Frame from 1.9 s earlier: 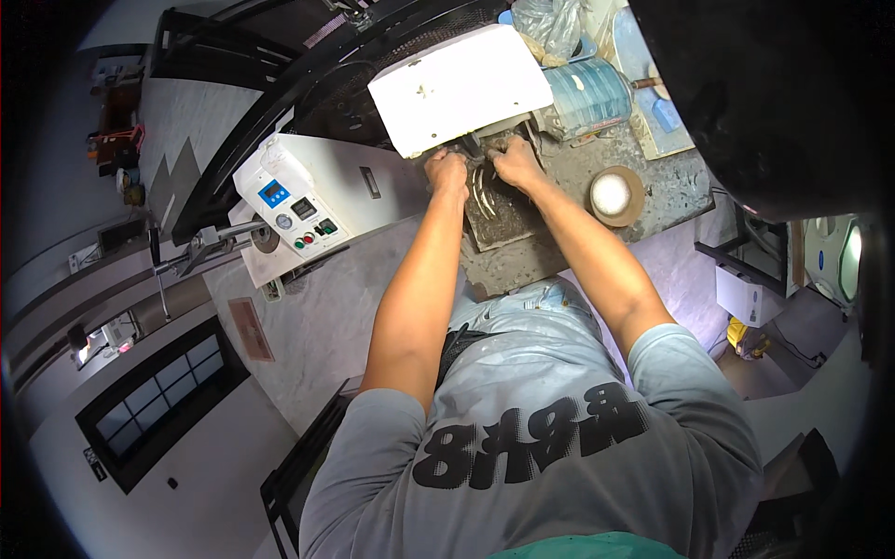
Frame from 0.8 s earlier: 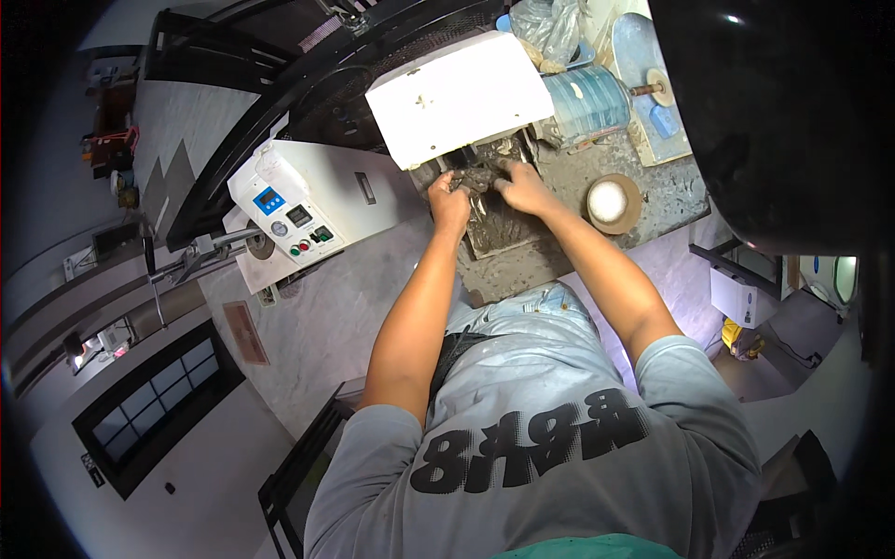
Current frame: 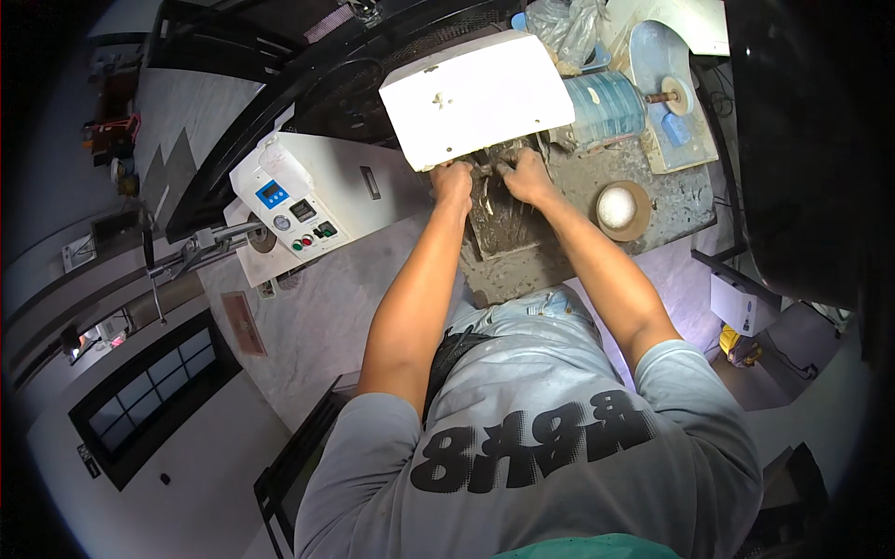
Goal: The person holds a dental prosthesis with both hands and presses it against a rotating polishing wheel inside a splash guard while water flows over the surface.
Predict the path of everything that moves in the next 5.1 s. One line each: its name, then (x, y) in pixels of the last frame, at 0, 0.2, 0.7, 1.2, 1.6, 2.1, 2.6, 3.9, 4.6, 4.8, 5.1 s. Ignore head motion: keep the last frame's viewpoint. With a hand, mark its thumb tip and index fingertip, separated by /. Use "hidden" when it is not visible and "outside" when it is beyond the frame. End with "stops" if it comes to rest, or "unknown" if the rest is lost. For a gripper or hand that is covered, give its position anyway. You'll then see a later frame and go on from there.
pink dental prosthesis: (482, 168) (487, 170) (473, 177) (479, 184) (473, 190) (488, 167) (488, 167) (482, 183) (488, 168) stops
left hand: (472, 166)/(455, 153) (467, 165)/(453, 152) (461, 187)/(458, 171) (463, 191)/(462, 178) (466, 193)/(463, 179) (471, 170)/(453, 158) (469, 163)/(465, 154) (472, 191)/(465, 171) (471, 167)/(465, 161) stops
right hand: (500, 168)/(503, 161) (499, 166)/(503, 157) (501, 163)/(509, 143) (494, 232)/(485, 217) (517, 193)/(505, 196) (500, 161)/(501, 154) (501, 159)/(504, 152) (504, 189)/(500, 172) (505, 162)/(504, 155) stops

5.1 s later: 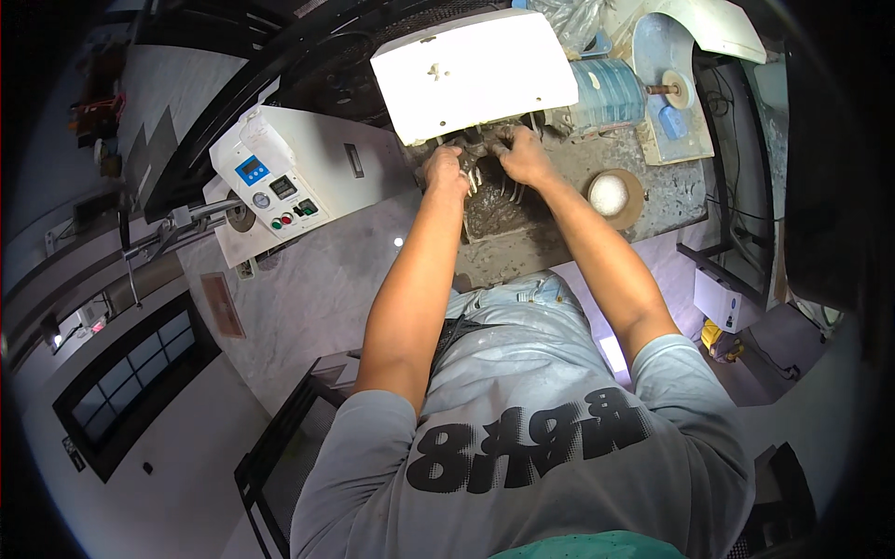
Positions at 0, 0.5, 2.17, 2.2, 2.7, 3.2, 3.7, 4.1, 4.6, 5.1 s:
pink dental prosthesis: (478, 150) (485, 148) (463, 169) (466, 171) (467, 166) (477, 152) (482, 149) stops
left hand: (459, 145)/(453, 142) (461, 140)/(458, 133) (447, 171)/(451, 155) (448, 173)/(452, 159) (446, 174)/(448, 161) (464, 161)/(460, 144) (469, 152)/(465, 146) (468, 157)/(465, 146) (474, 150)/(469, 140) (477, 152)/(475, 142)
right hand: (495, 145)/(494, 135) (494, 149)/(492, 143) (491, 160)/(494, 128) (486, 165)/(489, 134) (504, 200)/(498, 203) (496, 153)/(494, 144) (496, 137)/(505, 133) (495, 142)/(496, 134) (500, 139)/(504, 137) (502, 144)/(507, 141)

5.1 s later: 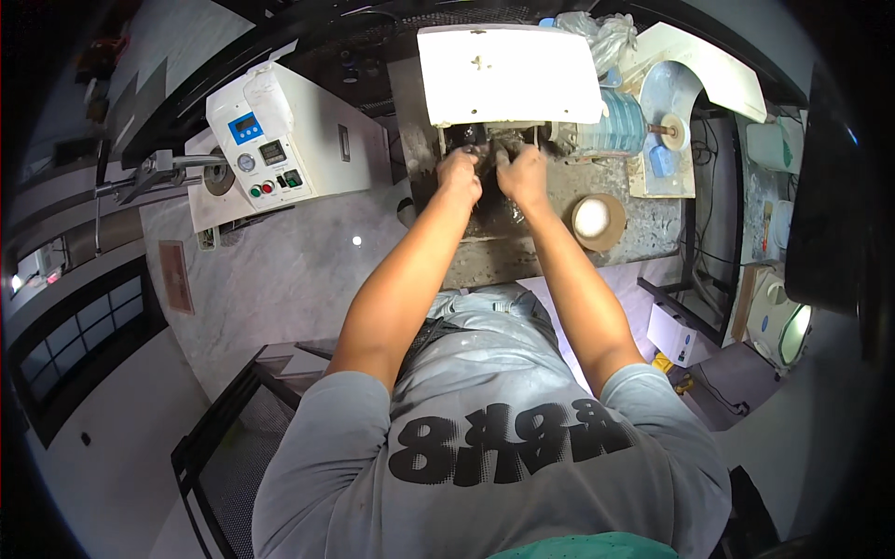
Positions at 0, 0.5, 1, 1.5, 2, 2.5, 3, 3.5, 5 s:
pink dental prosthesis: (482, 152) (487, 153) (481, 153) (480, 149) (487, 152) (483, 152) (482, 152) (470, 166) (483, 150)
left hand: (474, 156)/(474, 146) (473, 153)/(470, 147) (474, 158)/(474, 145) (467, 149)/(462, 139) (474, 156)/(470, 142) (471, 155)/(468, 143) (466, 153)/(466, 140) (464, 180)/(466, 156) (473, 156)/(467, 141)
right hand: (503, 152)/(508, 151) (504, 150)/(506, 147) (503, 156)/(504, 149) (498, 147)/(500, 143) (506, 153)/(506, 146) (503, 153)/(502, 146) (500, 150)/(501, 146) (473, 213)/(470, 189) (501, 151)/(505, 146)

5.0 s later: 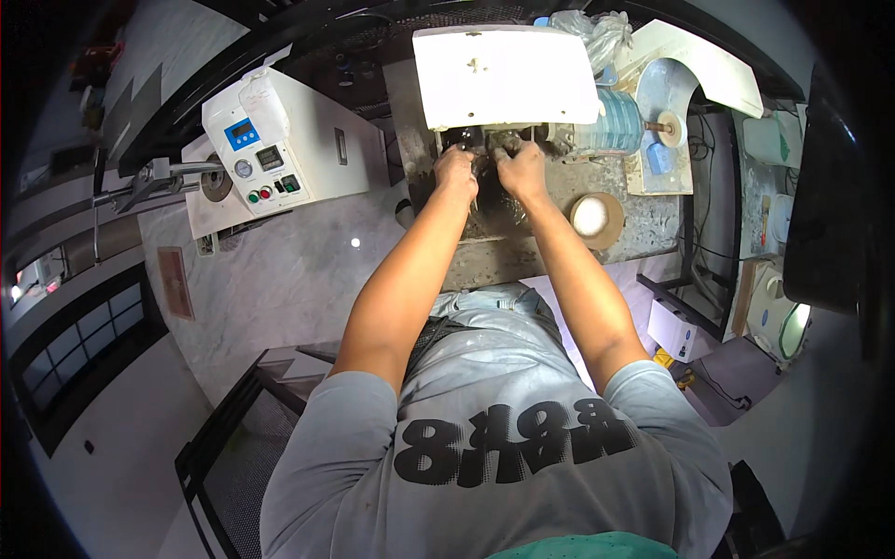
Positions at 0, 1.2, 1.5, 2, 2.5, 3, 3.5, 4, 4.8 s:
pink dental prosthesis: (481, 151) (478, 160) (479, 159) (453, 169) (467, 168) (483, 156) stops
left hand: (471, 157)/(465, 142) (480, 165)/(477, 160) (476, 168)/(475, 157) (456, 168)/(453, 161) (462, 177)/(463, 161) (477, 166)/(471, 149) (471, 154)/(466, 142) (469, 150)/(464, 141) (470, 159)/(467, 144)
right hand: (500, 151)/(503, 146) (500, 164)/(502, 157) (503, 164)/(504, 157) (481, 215)/(491, 186) (514, 172)/(494, 171) (503, 159)/(512, 147) (499, 147)/(504, 142) (499, 148)/(507, 143) (500, 157)/(503, 150)

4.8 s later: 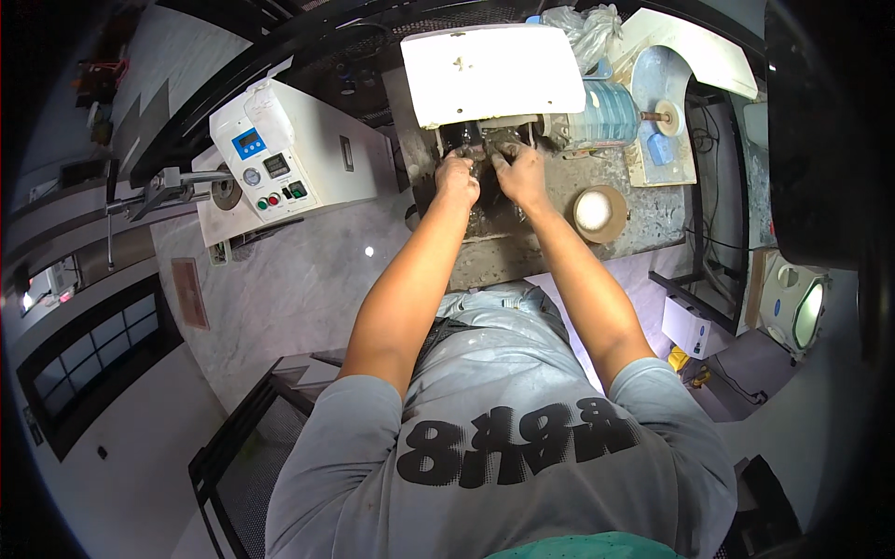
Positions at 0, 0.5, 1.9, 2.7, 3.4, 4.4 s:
pink dental prosthesis: (480, 152) (483, 150) (462, 165) (473, 173) (479, 155) (461, 166)
left hand: (468, 161)/(464, 145) (472, 155)/(465, 146) (452, 170)/(460, 159) (463, 182)/(464, 163) (463, 158)/(457, 145) (447, 173)/(456, 161)
right hand: (496, 155)/(499, 149) (503, 146)/(507, 139) (471, 184)/(474, 160) (498, 161)/(492, 147) (491, 149)/(498, 147) (478, 194)/(469, 201)

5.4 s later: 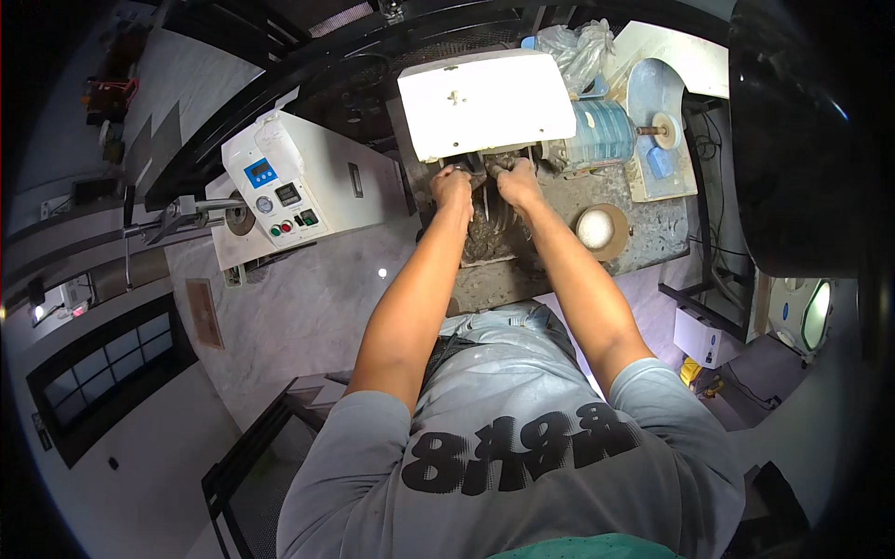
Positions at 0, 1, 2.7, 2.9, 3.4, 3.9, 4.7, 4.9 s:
pink dental prosthesis: (480, 173) (479, 176) (474, 195) (485, 198) (487, 177) (477, 180) (474, 197) (477, 198)
left hand: (469, 174)/(461, 164) (462, 169)/(451, 169) (460, 200)/(462, 187) (468, 209)/(469, 191) (471, 179)/(457, 165) (458, 182)/(454, 166) (456, 201)/(456, 189) (470, 200)/(472, 191)
right hand: (494, 169)/(499, 168) (497, 173)/(493, 168) (508, 214)/(494, 215) (505, 190)/(494, 183) (499, 174)/(501, 168) (492, 185)/(490, 178) (491, 191)/(507, 166) (469, 211)/(467, 185)

